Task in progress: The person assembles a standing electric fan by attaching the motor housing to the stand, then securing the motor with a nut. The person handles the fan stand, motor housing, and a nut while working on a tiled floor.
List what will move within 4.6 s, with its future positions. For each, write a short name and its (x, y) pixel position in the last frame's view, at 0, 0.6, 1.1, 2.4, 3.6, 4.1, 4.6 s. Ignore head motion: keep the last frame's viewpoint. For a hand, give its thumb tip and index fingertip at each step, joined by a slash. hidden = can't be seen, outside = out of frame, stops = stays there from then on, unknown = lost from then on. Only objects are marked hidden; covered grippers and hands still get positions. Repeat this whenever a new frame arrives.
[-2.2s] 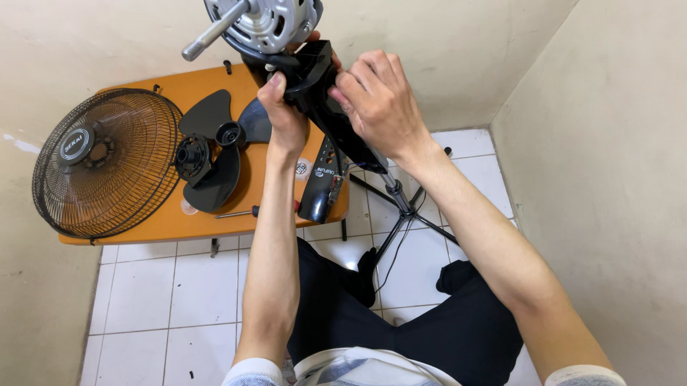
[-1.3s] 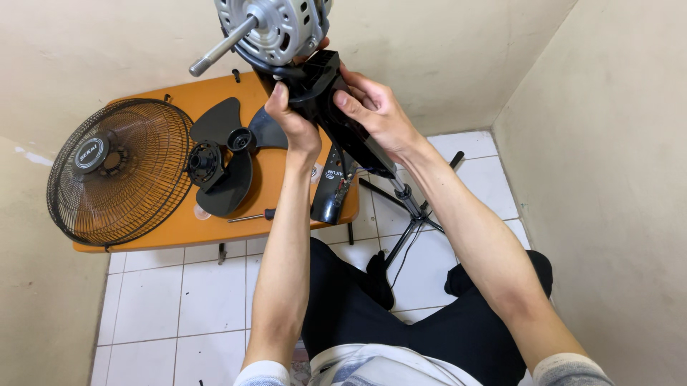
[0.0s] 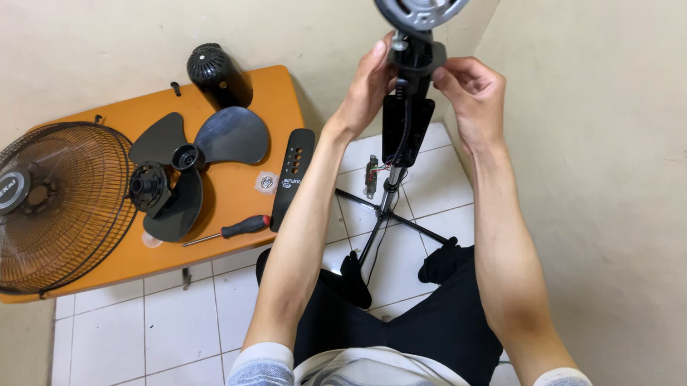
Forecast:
silver fan motor with black neck: (420, 15) (458, 14) (460, 29) (460, 32) (466, 34) (466, 26) (461, 20)
black fan stand with switch housing: (405, 134) (419, 134) (421, 136) (416, 145) (420, 146) (421, 148) (424, 139)
left hand: (379, 45)/(412, 24) (430, 67)/(436, 22) (436, 67)/(440, 24) (441, 82)/(434, 32) (452, 93)/(441, 23) (451, 97)/(440, 30) (444, 101)/(432, 31)
right hand: (435, 69)/(435, 63) (446, 99)/(467, 66) (441, 108)/(467, 100) (438, 112)/(440, 107) (447, 110)/(461, 112) (449, 101)/(479, 68) (457, 95)/(478, 61)

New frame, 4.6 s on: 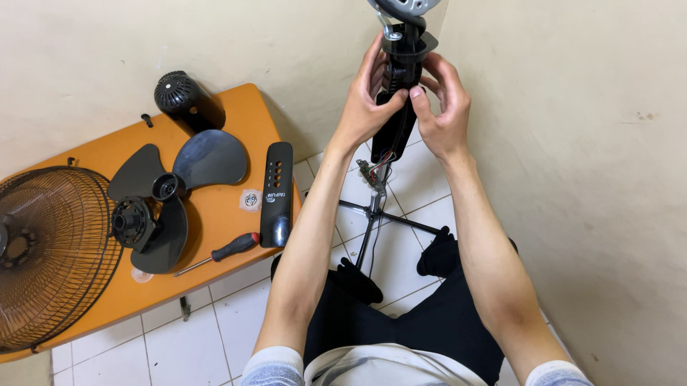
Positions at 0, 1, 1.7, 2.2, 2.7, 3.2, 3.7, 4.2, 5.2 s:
silver fan motor with black neck: (406, 15) outside outside outside outside (390, 2) (391, 7) (392, 14) (403, 19)
left hand: (405, 93)/(381, 29) (381, 11)/(370, 6) (406, 26)/outside (413, 48)/(393, 7) (417, 55)/(395, 6) (410, 43)/outside (408, 45)/outside (410, 43)/outside (421, 41)/(397, 19)
right hand: (415, 86)/(428, 51) (405, 81)/(412, 44) (411, 84)/(417, 49) (404, 83)/(418, 46) (409, 85)/(424, 52) (400, 80)/(411, 49) (401, 86)/(412, 50) (401, 89)/(418, 48) (410, 106)/(408, 85)

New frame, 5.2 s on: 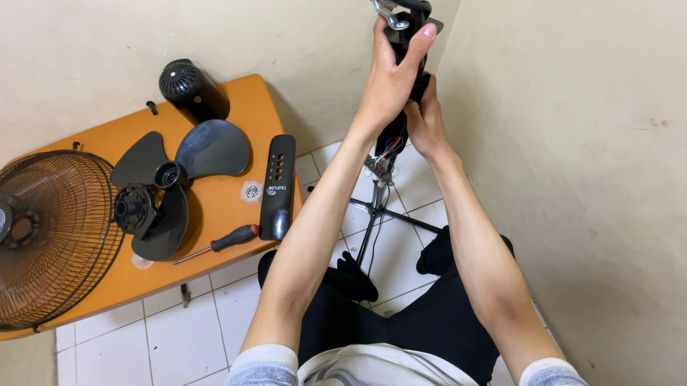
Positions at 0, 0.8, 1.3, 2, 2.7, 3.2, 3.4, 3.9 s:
silver fan motor with black neck: (408, 11) outside outside outside outside stops
black fan stand with switch housing: (394, 129) (390, 121) (395, 116) (391, 117) (387, 102) stops
left hand: (426, 34)/(403, 11) (367, 47)/(379, 27) (382, 80)/(376, 56) (379, 75)/(385, 57) (353, 109)/(345, 87) (315, 140)/(301, 116) (287, 163)/(271, 142) (291, 205)/(273, 194)
right hand: (414, 102)/(413, 81) (414, 98)/(407, 72) (425, 65)/(391, 62) (423, 75)/(404, 62) (439, 61)/(433, 36) (350, 144)/(342, 120) (304, 155)/(299, 133) (298, 199)/(298, 183)

